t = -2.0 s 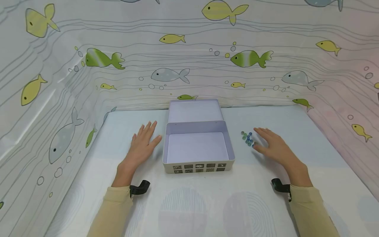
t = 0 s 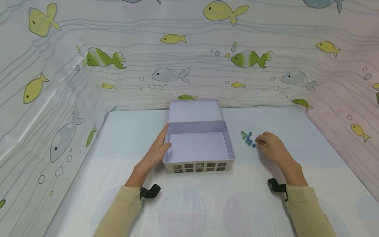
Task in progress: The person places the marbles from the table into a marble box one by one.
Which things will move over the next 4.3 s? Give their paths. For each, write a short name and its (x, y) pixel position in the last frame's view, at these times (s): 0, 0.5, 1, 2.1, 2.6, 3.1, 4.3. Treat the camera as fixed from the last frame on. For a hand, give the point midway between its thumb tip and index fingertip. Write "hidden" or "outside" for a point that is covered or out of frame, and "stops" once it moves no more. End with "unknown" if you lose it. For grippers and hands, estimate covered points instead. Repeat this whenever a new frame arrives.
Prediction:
brown glass marble: (258, 142) (251, 134) (232, 135) (209, 151) (203, 159) stops
right hand: (255, 144) (249, 135) (230, 137) (207, 152) (206, 151) (207, 149) (234, 129)

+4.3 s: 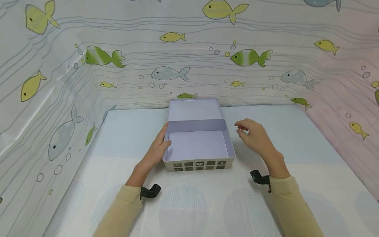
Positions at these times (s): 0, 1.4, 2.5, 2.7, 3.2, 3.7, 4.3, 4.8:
blue glass marble: hidden (254, 140) (253, 133) (251, 130) (239, 127) (222, 130) (210, 139) (207, 146)
right hand: (234, 128) (250, 142) (250, 133) (247, 131) (235, 128) (216, 132) (205, 141) (203, 148)

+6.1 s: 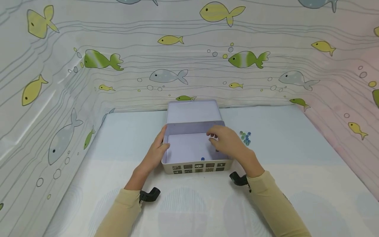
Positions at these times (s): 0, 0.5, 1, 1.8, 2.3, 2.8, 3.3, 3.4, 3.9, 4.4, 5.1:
light blue glass marble: (249, 141) (249, 141) (249, 141) (249, 141) (248, 140) (249, 139) (249, 135) (248, 133) (238, 128) (219, 130) (202, 142)
right hand: (205, 139) (220, 127) (233, 127) (246, 139) (246, 140) (247, 142) (246, 136) (244, 135) (234, 129) (215, 132) (198, 145)

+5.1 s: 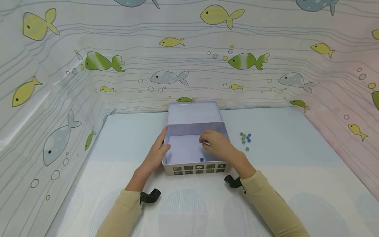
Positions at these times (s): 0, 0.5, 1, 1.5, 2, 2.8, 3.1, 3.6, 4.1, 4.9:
right hand: (198, 145) (201, 151) (201, 150) (202, 144) (211, 135) (233, 130) (239, 133) (243, 138) (246, 138) (246, 132)

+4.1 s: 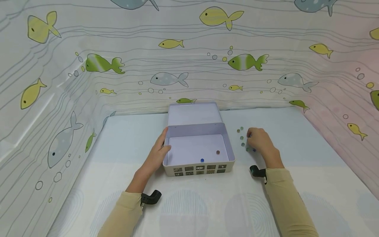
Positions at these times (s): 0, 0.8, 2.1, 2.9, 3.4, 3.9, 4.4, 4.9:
dark blue glass marble: (249, 136) (249, 131) (208, 136) (206, 147) (210, 159) (210, 159) hidden hidden
right hand: (246, 138) (246, 133) (204, 139) (201, 149) (200, 145) (205, 137) (221, 127) (231, 125)

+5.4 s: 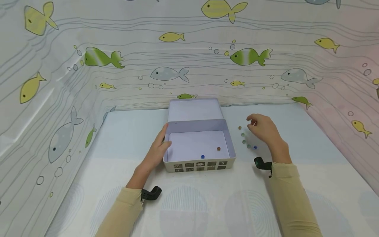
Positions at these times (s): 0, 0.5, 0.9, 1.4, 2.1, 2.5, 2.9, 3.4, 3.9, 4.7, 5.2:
blue glass marble: (258, 132) (258, 132) (258, 132) (257, 131) (252, 125) (242, 121) (225, 125) (208, 139) (205, 147) hidden hidden
right hand: (246, 123) (252, 126) (257, 130) (254, 133) (249, 126) (240, 122) (223, 128) (204, 141) (202, 150) (201, 144) (212, 132)

